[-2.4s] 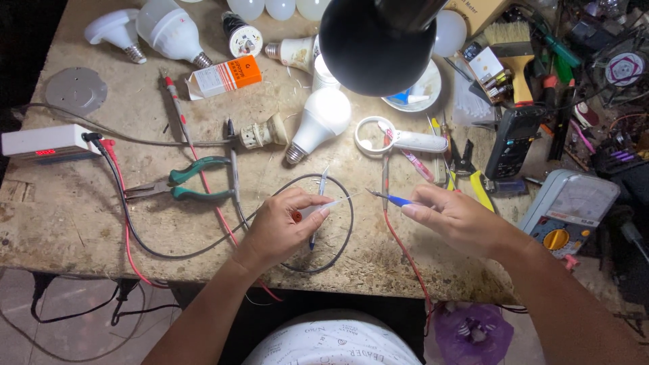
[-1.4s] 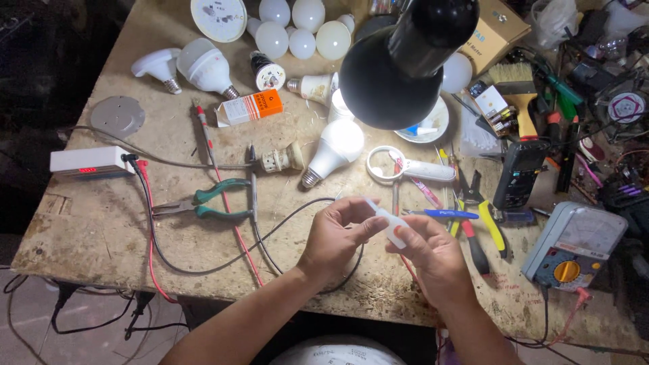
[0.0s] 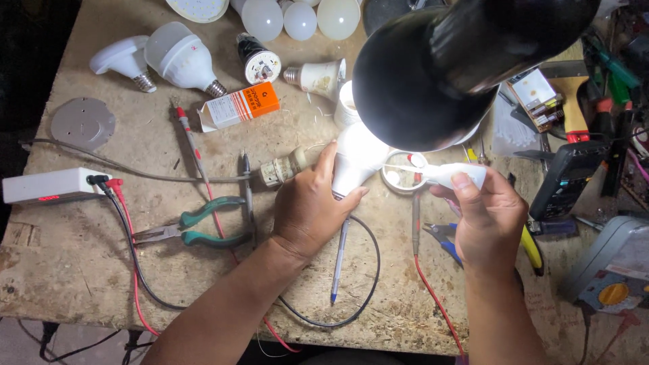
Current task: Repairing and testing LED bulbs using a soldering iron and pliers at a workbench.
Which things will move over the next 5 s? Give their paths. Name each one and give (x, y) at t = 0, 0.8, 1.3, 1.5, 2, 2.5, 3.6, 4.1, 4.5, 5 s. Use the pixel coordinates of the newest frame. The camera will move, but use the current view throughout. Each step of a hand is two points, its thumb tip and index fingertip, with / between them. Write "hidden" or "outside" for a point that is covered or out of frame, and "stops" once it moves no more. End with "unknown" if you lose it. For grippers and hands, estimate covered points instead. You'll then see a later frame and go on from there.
small white glue bottle with thin nozzle: (454, 176) (455, 177) (460, 182) (458, 182) (457, 181) (458, 182) (456, 179) (480, 184) (468, 181) (467, 179)
left hand: (361, 192)/(335, 144) (365, 193)/(335, 147) (366, 193)/(339, 147) (365, 192)/(339, 147) (365, 193)/(339, 146) (363, 192)/(338, 147) (361, 191)/(337, 146) (354, 185)/(337, 156) stops
right hand: (458, 176)/(460, 166) (458, 178)/(455, 170) (458, 184)/(461, 173) (459, 184)/(459, 174) (458, 183)/(460, 174) (458, 184)/(459, 174) (458, 183)/(460, 173) (484, 186)/(482, 179) (472, 182)/(471, 174) (469, 181)/(469, 171)

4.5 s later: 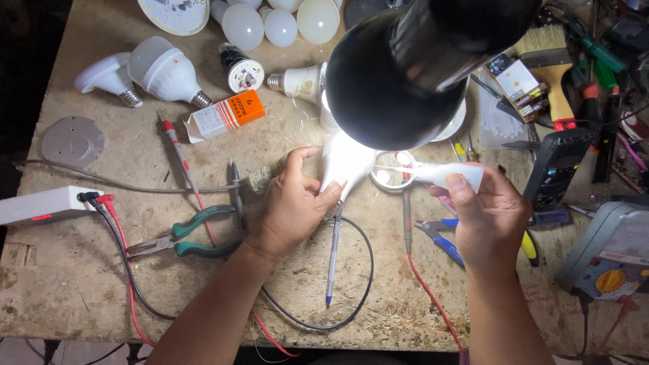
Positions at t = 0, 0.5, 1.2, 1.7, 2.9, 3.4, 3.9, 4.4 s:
small white glue bottle with thin nozzle: (451, 176) (450, 175) (448, 176) (478, 174) (451, 174) (453, 174) (451, 175) (460, 174)
left hand: (338, 186)/(316, 152) (336, 185)/(315, 152) (341, 187)/(314, 154) (338, 184)/(317, 176) (335, 177)/(327, 175) (329, 178)/(323, 169) (329, 178)/(323, 169) (323, 174)/(316, 166)
right hand: (454, 178)/(454, 169) (451, 177)/(451, 167) (448, 177)/(450, 167) (484, 176)/(478, 172) (453, 176)/(454, 167) (452, 175)/(456, 165) (450, 174)/(454, 166) (462, 174)/(462, 167)

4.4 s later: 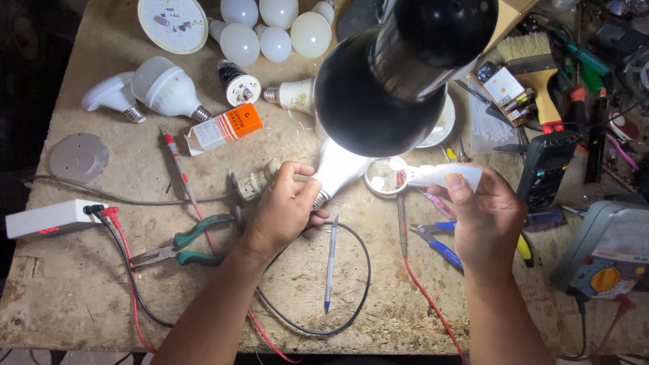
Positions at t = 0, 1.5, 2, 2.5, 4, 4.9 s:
white LED bulb with metal screw base: (340, 170) (342, 172) (342, 171) (341, 172) (358, 167) (375, 191)
small white glue bottle with thin nozzle: (449, 177) (442, 180) (441, 179) (497, 160) (455, 106) (438, 135)
left hand: (318, 181)/(312, 174) (324, 178)/(326, 189) (323, 178)/(325, 188) (323, 178)/(322, 187) (335, 190)/(326, 177) (349, 208)/(349, 180)
right hand: (450, 177)/(451, 171) (441, 180)/(445, 171) (442, 180)/(444, 170) (502, 161)/(510, 160) (445, 107)/(459, 106) (384, 215)/(403, 149)

